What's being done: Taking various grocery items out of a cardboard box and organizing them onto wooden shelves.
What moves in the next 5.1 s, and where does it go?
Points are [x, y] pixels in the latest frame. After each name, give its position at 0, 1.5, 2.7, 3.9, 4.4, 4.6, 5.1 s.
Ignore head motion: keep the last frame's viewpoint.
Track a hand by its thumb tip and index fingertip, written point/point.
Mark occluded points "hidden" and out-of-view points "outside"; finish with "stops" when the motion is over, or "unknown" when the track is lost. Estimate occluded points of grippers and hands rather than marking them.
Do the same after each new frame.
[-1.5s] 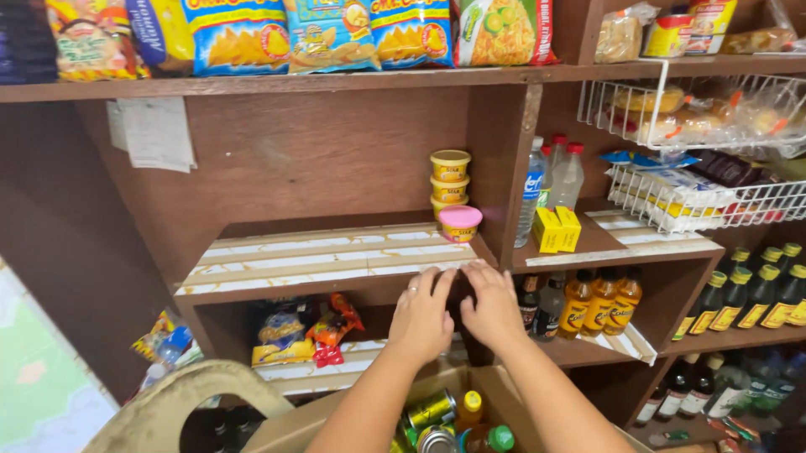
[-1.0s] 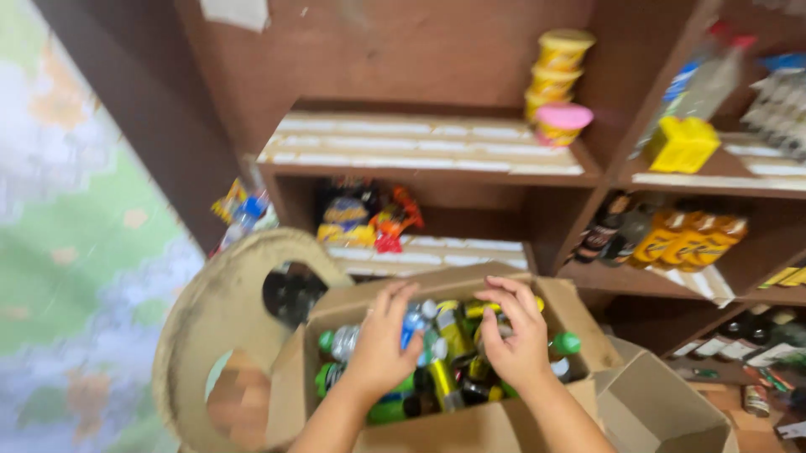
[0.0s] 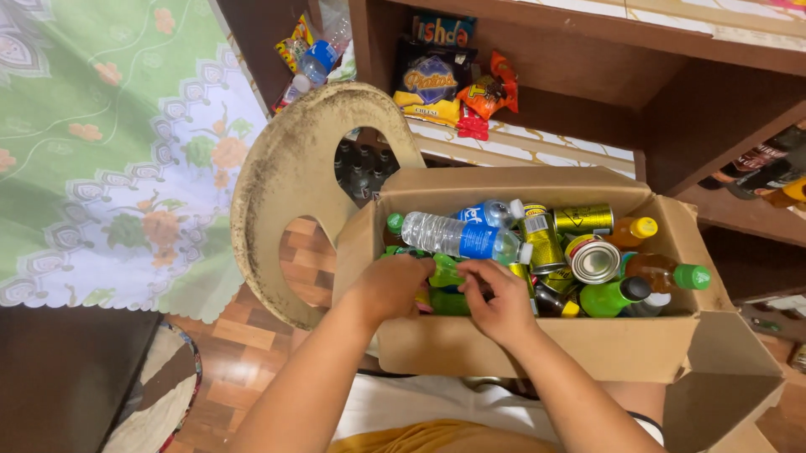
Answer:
pink-lidded Star margarine tub: hidden [508, 247] [494, 263] [498, 240] [496, 247] [502, 246] [506, 241]
left hand: [418, 312]/[426, 275] [503, 275]/[483, 234] [499, 280]/[488, 241] [482, 252]/[477, 218] [462, 239]/[486, 230] [467, 239]/[479, 232] [471, 244]/[475, 226]
right hand: [470, 278]/[461, 268] [513, 280]/[537, 236] [505, 284]/[523, 234] [512, 265]/[535, 224] [499, 273]/[523, 227] [501, 270]/[527, 231] [503, 268]/[533, 223]

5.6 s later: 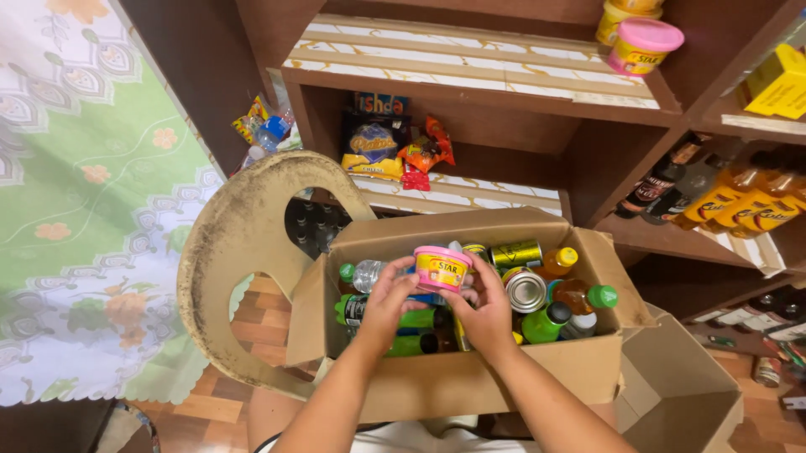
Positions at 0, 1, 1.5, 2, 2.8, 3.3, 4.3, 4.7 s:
pink-lidded Star margarine tub: [442, 268] [643, 56] outside outside outside outside hidden hidden
short red and yellow tin can: [523, 291] hidden hidden hidden hidden hidden [523, 271] [521, 290]
left hand: [413, 278]/[413, 259] [641, 80]/[612, 32] [695, 7]/outside [681, 14]/outside [679, 13]/outside [690, 20]/outside [499, 298]/[496, 243] [485, 290]/[470, 235]
right hand: [444, 294]/[465, 253] [652, 151]/[689, 80] [613, 148]/[667, 90] [614, 143]/[670, 90] [615, 140]/[672, 87] [617, 150]/[676, 82] [521, 274]/[520, 249] [513, 303]/[511, 258]

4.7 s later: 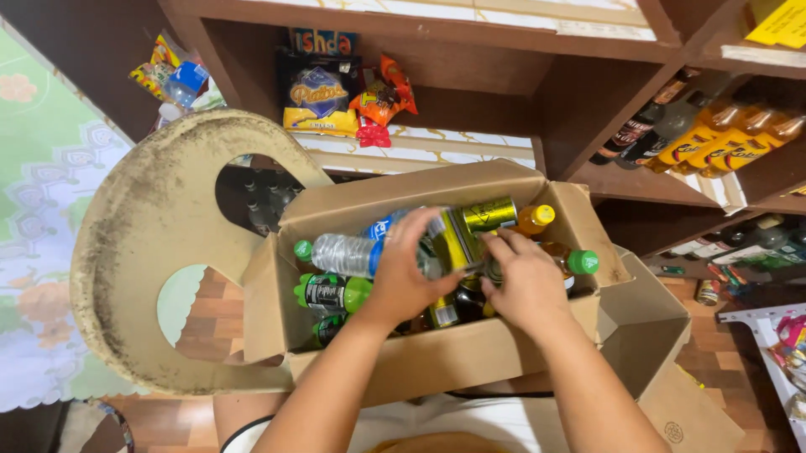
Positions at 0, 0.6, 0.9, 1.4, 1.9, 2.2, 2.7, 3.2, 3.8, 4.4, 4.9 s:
short red and yellow tin can: [495, 266] [489, 255] [438, 242] [429, 245] [431, 250] [435, 250] [411, 237] [424, 235] [437, 230] [460, 213] [620, 102]
slim gold drink can: [455, 240] [319, 286] [309, 321] stops
left hand: [455, 276]/[436, 212] [353, 327]/[343, 268] [436, 291]/[416, 230] [420, 270]/[412, 235] [423, 274]/[411, 233] [426, 274]/[415, 240] [412, 251]/[385, 219] [390, 243]/[408, 233] [407, 251]/[409, 225] [440, 228]/[436, 202] [646, 131]/[626, 77]
right hand: [487, 285]/[484, 234] [477, 276]/[496, 234] [434, 257]/[452, 223] [419, 271]/[440, 220] [436, 258]/[446, 219] [459, 247]/[449, 216] [430, 271]/[441, 220] [433, 257]/[445, 216] [467, 243]/[456, 212] [503, 229]/[494, 207] [670, 129]/[676, 93]

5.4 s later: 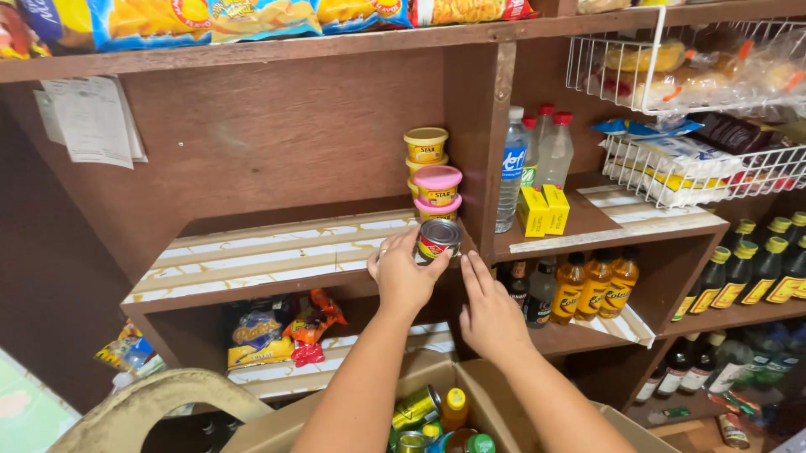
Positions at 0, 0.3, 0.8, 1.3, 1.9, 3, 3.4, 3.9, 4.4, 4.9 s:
yellow and blue Reno tin can: hidden hidden hidden hidden hidden hidden [349, 436] [314, 428] [301, 435] [300, 436]
left hand: [450, 257]/[421, 230] [454, 253]/[430, 230] [456, 251]/[432, 230] [456, 251]/[431, 229] [450, 272]/[410, 233] outside/[325, 430] outside/[322, 435] outside/[294, 416] outside/[286, 418] outside/[293, 424]
right hand: [469, 314]/[467, 257] [470, 310]/[468, 259] [470, 309]/[468, 258] [471, 310]/[469, 258] [473, 316]/[467, 257] [353, 451]/[345, 432] [365, 445]/[349, 423] [328, 440]/[332, 408] [332, 445]/[325, 407] [326, 445]/[319, 406]

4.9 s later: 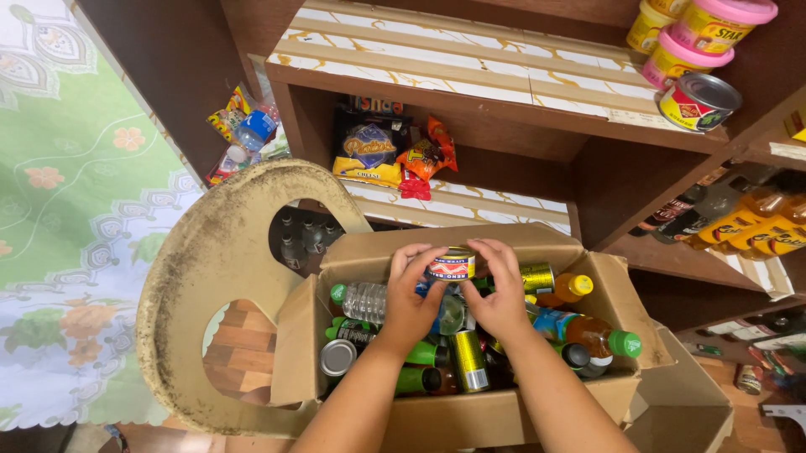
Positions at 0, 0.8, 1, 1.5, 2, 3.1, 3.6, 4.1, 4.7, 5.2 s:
yellow and blue Reno tin can: [451, 264] [455, 259] [455, 259] [455, 258] [458, 253] [452, 261] [455, 256] [502, 242] [785, 118] [779, 57]
left hand: [445, 282]/[444, 251] [409, 255]/[410, 250] [405, 256]/[406, 254] [410, 255]/[414, 252] [411, 261]/[415, 247] [432, 258]/[435, 242] [424, 254]/[435, 243] [495, 241]/[480, 205] outside/[801, 73] [784, 76]/[769, 9]
right hand: [463, 279]/[471, 242] [467, 275]/[473, 247] [467, 275]/[473, 248] [466, 274]/[474, 247] [465, 272]/[476, 244] [449, 287]/[470, 240] [468, 270]/[477, 242] [510, 261]/[534, 257] [802, 167]/outside [751, 191]/[798, 128]

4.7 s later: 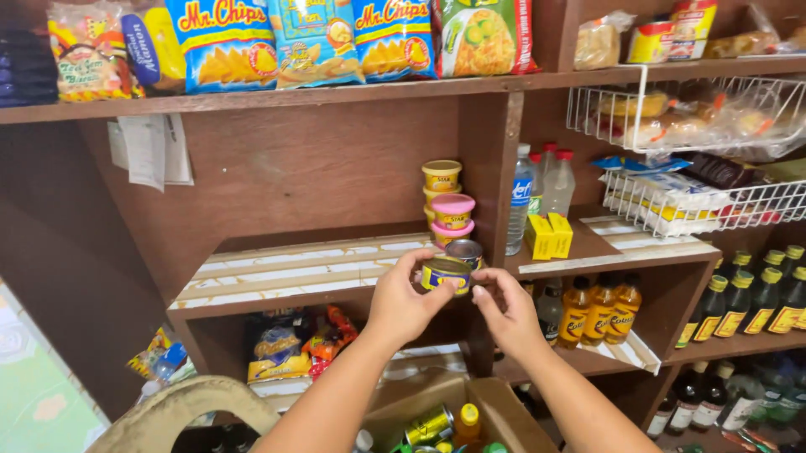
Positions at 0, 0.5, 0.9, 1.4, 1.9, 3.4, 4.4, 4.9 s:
yellow and blue Reno tin can: [446, 276] [459, 239] [464, 238] [465, 235] [464, 237] [439, 253] stops
clear water bottle with blue label: hidden hidden hidden hidden hidden outside [348, 451] outside
left hand: [455, 286]/[434, 256] [464, 248]/[443, 221] [468, 245]/[449, 219] [467, 245]/[451, 221] [468, 247]/[450, 223] outside/[297, 445] outside/[332, 436] outside/[334, 440]
right hand: [478, 295]/[479, 282] [486, 312]/[486, 271] [485, 308]/[484, 267] [485, 306]/[485, 264] [483, 308]/[483, 266] outside outside/[357, 417] outside/[341, 436]

